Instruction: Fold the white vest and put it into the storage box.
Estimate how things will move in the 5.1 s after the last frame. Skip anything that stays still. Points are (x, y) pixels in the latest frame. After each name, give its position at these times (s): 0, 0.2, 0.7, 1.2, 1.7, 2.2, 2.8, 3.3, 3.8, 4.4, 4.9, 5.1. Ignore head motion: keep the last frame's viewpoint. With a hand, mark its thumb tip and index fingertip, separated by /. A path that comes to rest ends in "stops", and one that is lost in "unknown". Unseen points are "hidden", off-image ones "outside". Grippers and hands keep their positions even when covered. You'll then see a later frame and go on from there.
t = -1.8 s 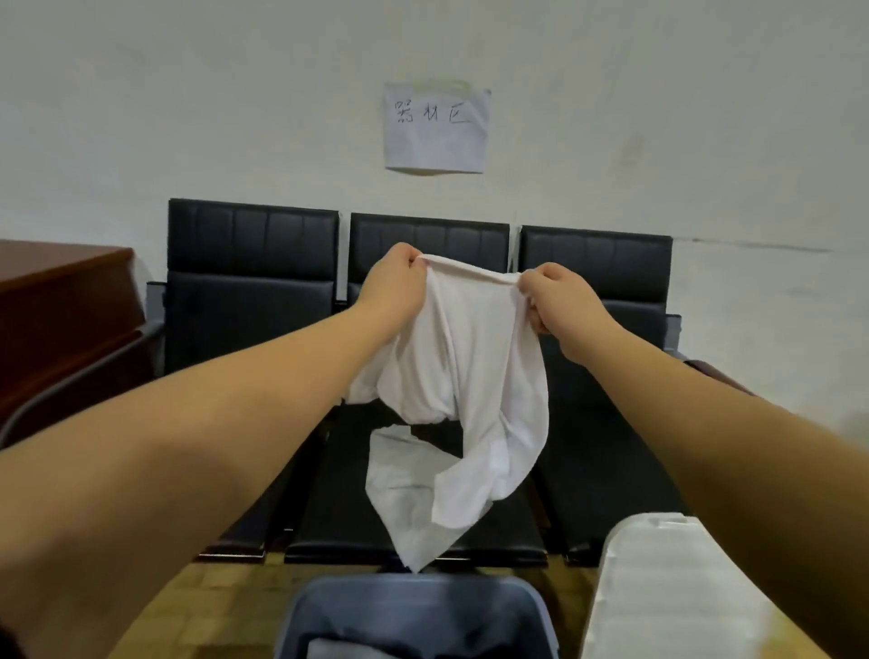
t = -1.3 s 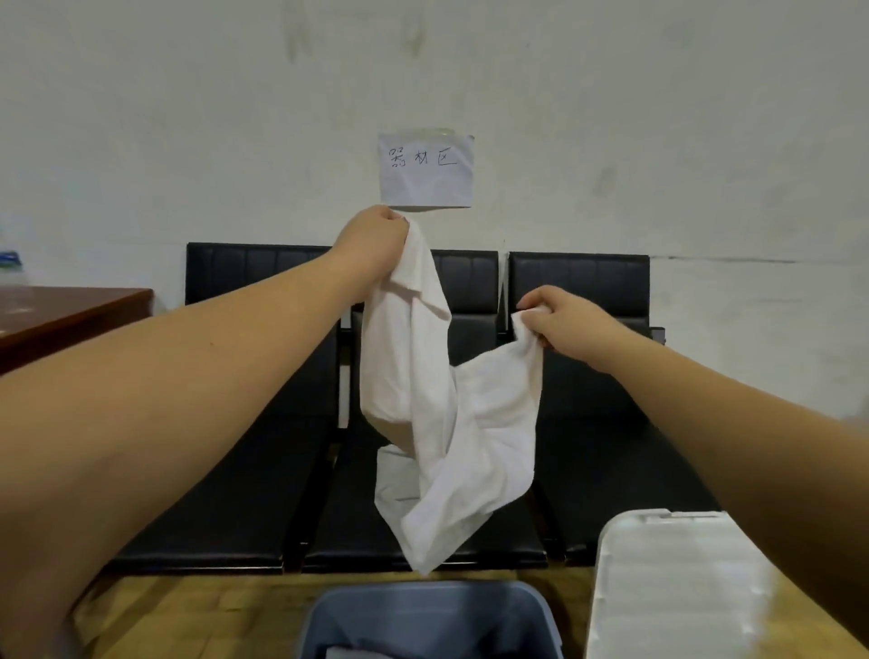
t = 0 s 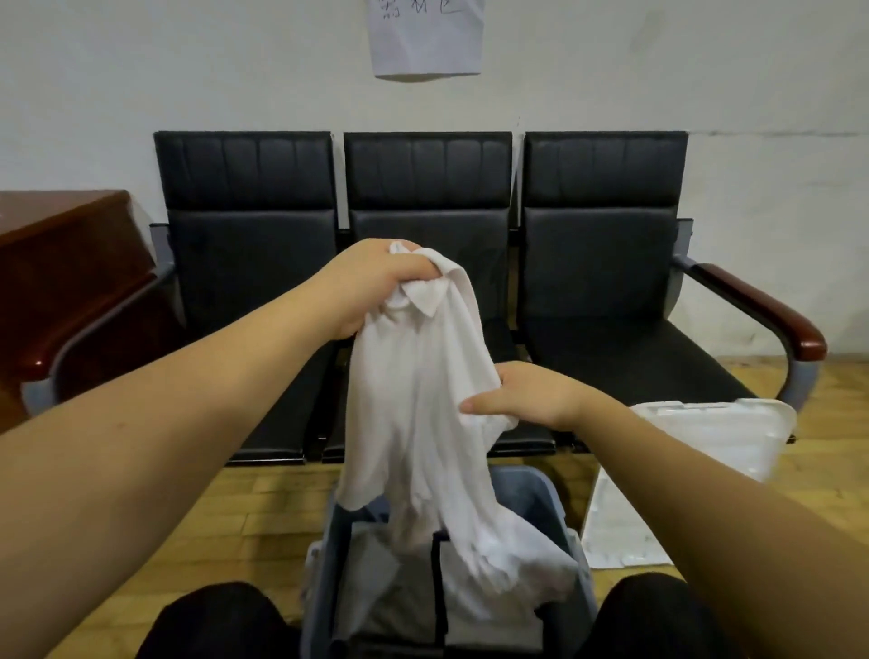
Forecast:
white vest: (428, 428) (433, 428) (415, 433) (450, 546) (417, 496) (410, 477) (450, 491) (429, 483) (425, 482) (449, 487) (449, 492) (440, 491)
left hand: (442, 276)/(440, 280) (406, 264)/(413, 271) (369, 320)/(378, 331) (455, 465)/(453, 475) (398, 431)/(398, 436) (368, 392)/(370, 397) (466, 410)/(442, 377) (431, 360)/(445, 364) (381, 369)/(383, 368) (368, 375)/(379, 375) (371, 371)/(386, 369) (376, 364)/(382, 353)
right hand: (452, 404)/(450, 388) (479, 460)/(480, 451) (494, 443)/(485, 439) (447, 449)/(453, 460) (478, 553)/(499, 557) (502, 497)/(495, 497) (476, 405)/(477, 406) (472, 469)/(465, 464) (512, 446)/(485, 449) (562, 363)/(555, 343) (557, 375)/(557, 370) (560, 362)/(564, 364)

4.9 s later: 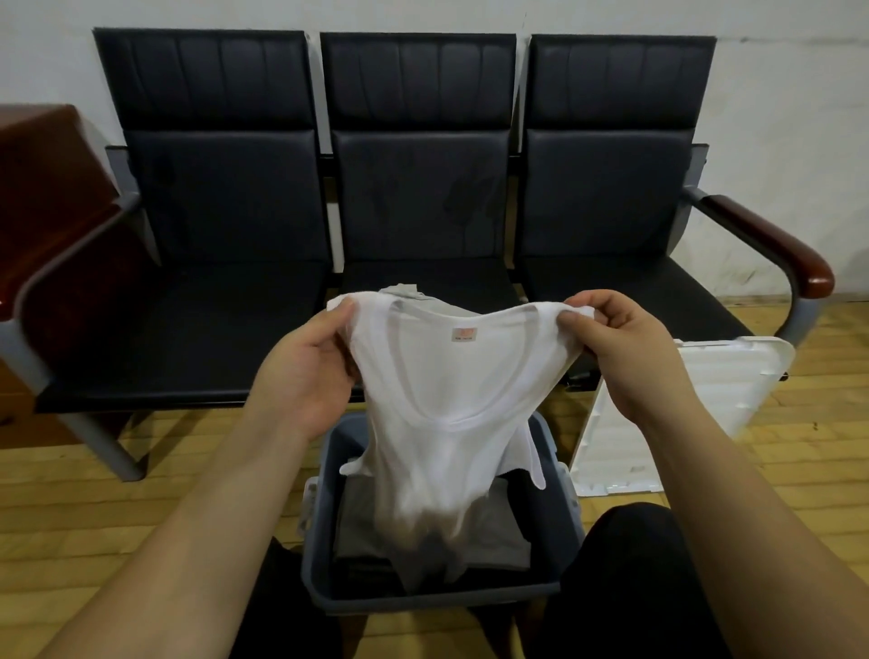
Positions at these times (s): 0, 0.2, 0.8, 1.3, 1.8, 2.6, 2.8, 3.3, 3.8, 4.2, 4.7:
white vest: (445, 432) (436, 431) (445, 435) (445, 412) (444, 417) (413, 409) (421, 416) (430, 399) (446, 463) (459, 453) (441, 450)
left hand: (358, 305)/(375, 303) (363, 297)/(369, 284) (375, 303)/(354, 278) (412, 279)/(432, 274) (450, 294)/(468, 294) (366, 245)/(384, 239) (339, 234)/(353, 230) (400, 252)/(400, 249) (421, 351)/(433, 367) (425, 452)/(430, 439) (362, 388)/(374, 385)
right hand: (565, 309)/(566, 303) (569, 295)/(573, 297) (556, 308)/(560, 290) (539, 282)/(535, 278) (483, 324)/(475, 309) (521, 435)/(516, 450) (536, 411)/(525, 415) (454, 444)/(451, 446) (480, 393)/(456, 383) (491, 381)/(456, 371) (531, 366)/(499, 364)

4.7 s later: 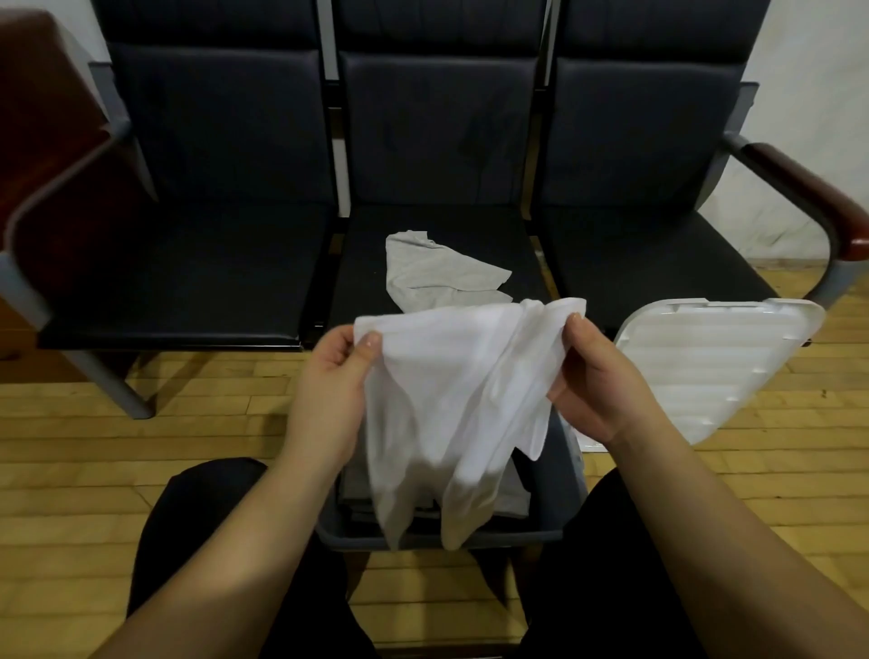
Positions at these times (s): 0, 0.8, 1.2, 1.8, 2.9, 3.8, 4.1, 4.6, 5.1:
white vest: (455, 401) (453, 368) (444, 381) (452, 367) (447, 350) (461, 390) (455, 380) (469, 369) (488, 349)
left hand: (373, 334)/(385, 331) (240, 247)/(256, 256) (269, 284)/(278, 277) (275, 265)/(288, 258) (247, 235)/(263, 242) (499, 221)/(530, 205) (506, 240)/(521, 237) (473, 265)/(478, 295) (390, 318)/(400, 329)
right hand: (557, 317)/(521, 314) (666, 301)/(654, 306) (662, 317)/(654, 318) (659, 331)/(656, 315) (660, 285)/(644, 276) (488, 255)/(495, 234) (485, 278)/(500, 257) (482, 265)/(499, 254) (569, 258)/(587, 233)

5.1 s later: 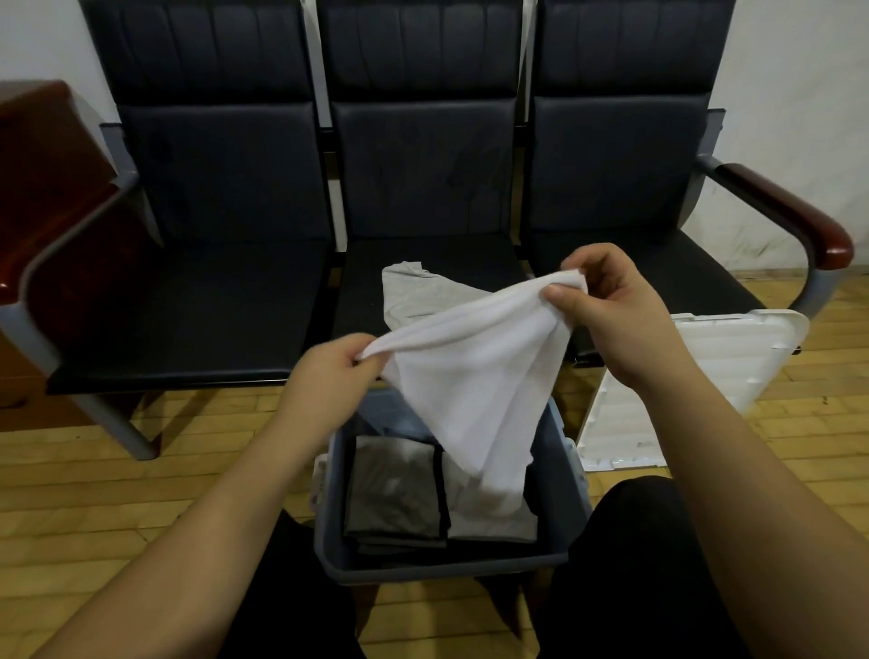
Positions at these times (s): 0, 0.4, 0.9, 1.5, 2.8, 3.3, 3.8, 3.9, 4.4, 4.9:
white vest: (478, 374) (455, 371) (454, 380) (445, 321) (446, 342) (445, 350) (445, 351) (446, 349) (466, 342) (490, 451)
left hand: (386, 349)/(396, 359) (380, 290)/(399, 290) (377, 309)/(391, 308) (383, 242)/(393, 240) (407, 350)/(414, 348) (411, 359)/(390, 359) (407, 361)/(402, 367) (404, 359)/(403, 364) (406, 329)/(409, 317) (441, 430)/(446, 434)
right hand: (546, 286)/(560, 263) (561, 319)/(566, 320) (558, 310)/(551, 314) (540, 241)/(531, 239) (502, 363)/(493, 359) (491, 360)/(494, 371) (478, 362)/(478, 369) (481, 359)/(479, 362) (514, 324)/(512, 327) (530, 440)/(523, 450)

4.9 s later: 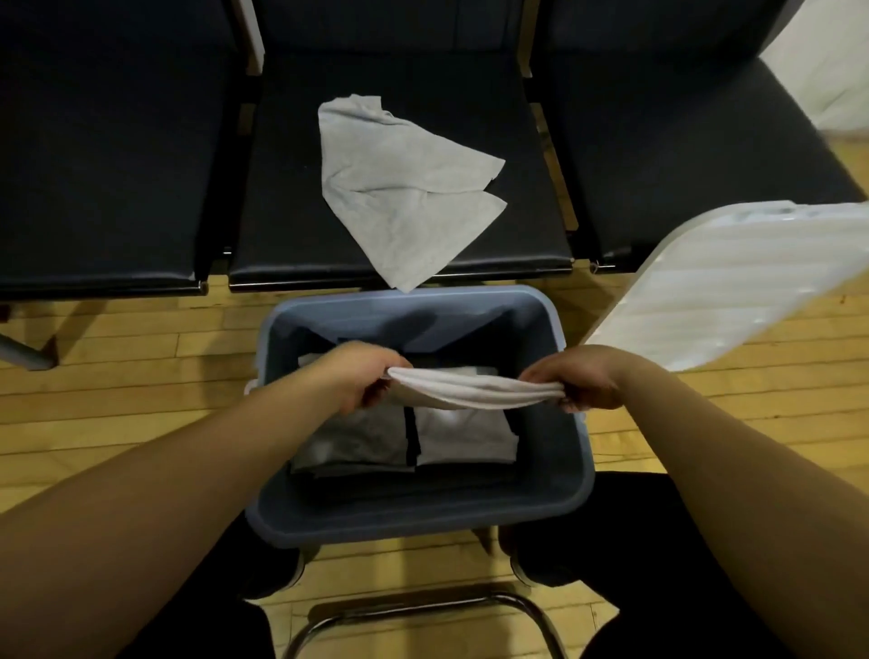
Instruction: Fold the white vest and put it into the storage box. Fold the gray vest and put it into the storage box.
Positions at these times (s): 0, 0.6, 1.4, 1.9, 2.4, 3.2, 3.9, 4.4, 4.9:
white vest: (472, 389) (459, 401) (461, 411) stops
gray vest: (403, 187) (403, 187) (403, 187) (403, 187) (405, 189) (391, 227) (365, 225) (421, 269) (392, 236)
left hand: (406, 370)/(412, 378) (423, 414)/(425, 407) (424, 364)/(421, 367) (415, 270)/(396, 235) (400, 253)/(406, 243) (343, 265)/(335, 284) (406, 228)/(411, 225) (329, 52)/(371, 47) unknown
right hand: (528, 381)/(518, 393) (508, 407)/(515, 412) (481, 363)/(486, 374) (456, 242)/(451, 216) (454, 258)/(445, 235) (481, 259)/(470, 234) (417, 223)/(425, 227) outside unknown

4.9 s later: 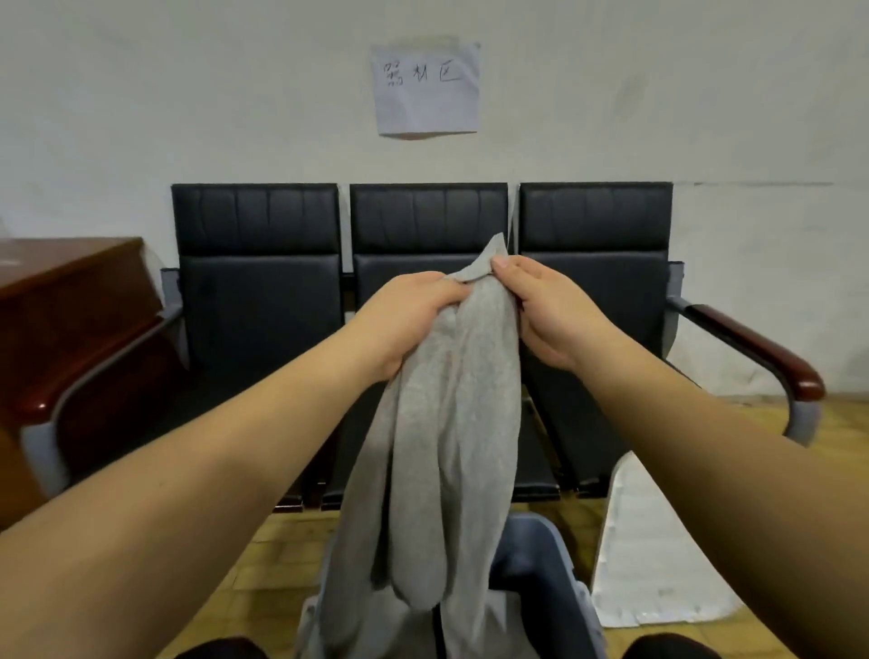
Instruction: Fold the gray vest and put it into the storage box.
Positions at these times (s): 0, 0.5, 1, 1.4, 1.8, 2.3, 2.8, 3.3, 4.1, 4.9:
gray vest: (441, 448) (464, 453) (469, 448) (448, 447) (483, 488) (468, 480) (434, 467) (499, 480) (479, 462) (467, 484)
left hand: (472, 286)/(476, 302) (472, 270)/(488, 277) (445, 277)/(467, 283) (431, 291)/(432, 307) (478, 340)/(482, 350) (432, 332)/(427, 344) (410, 338)/(400, 349) (441, 401)/(451, 466) (396, 336)/(405, 333) (385, 316)/(390, 304)
right hand: (492, 260)/(473, 275) (472, 269)/(471, 296) (527, 323)/(516, 329) (512, 347)/(490, 342) (461, 339)/(450, 349) (530, 394)/(534, 411) (544, 385)/(529, 402) (505, 298)/(490, 311) (588, 335)/(580, 333) (552, 347)/(557, 334)

